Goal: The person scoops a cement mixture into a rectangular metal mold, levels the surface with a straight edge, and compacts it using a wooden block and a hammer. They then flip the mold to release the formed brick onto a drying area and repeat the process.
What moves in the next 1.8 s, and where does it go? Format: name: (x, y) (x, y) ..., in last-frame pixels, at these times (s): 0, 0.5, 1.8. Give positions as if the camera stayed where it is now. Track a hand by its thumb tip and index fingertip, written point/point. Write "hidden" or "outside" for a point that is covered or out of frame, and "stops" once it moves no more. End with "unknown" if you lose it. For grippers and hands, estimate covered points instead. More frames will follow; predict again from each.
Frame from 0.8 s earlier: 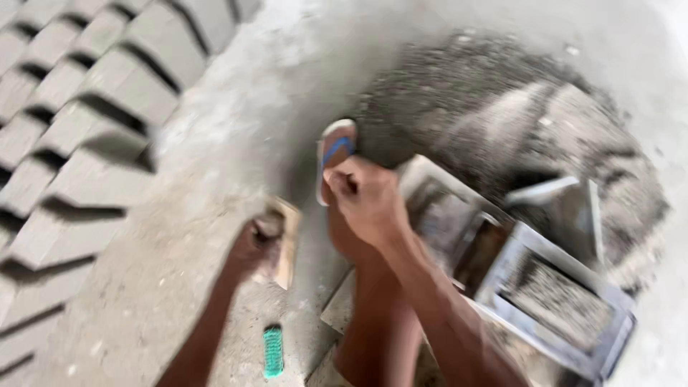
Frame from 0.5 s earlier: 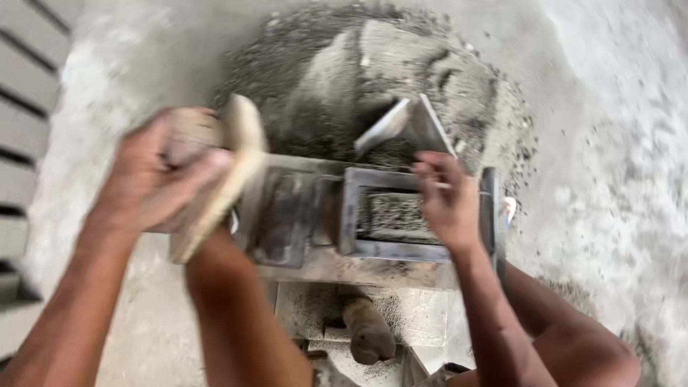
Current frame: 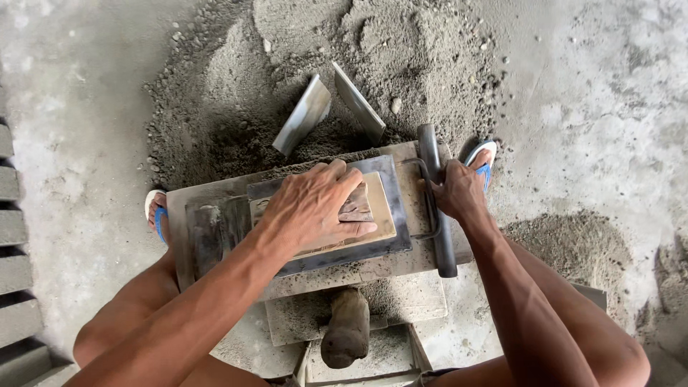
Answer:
wooden press block with handle: (339, 215) (345, 211) (322, 220)
dark metal pipe: (437, 201) (451, 192) (370, 247)
left hand: (367, 240)/(353, 189) (378, 234)/(360, 198) (303, 265)/(283, 203)
right hand: (424, 188)/(445, 186) (443, 184)/(454, 186) (340, 272)/(346, 261)

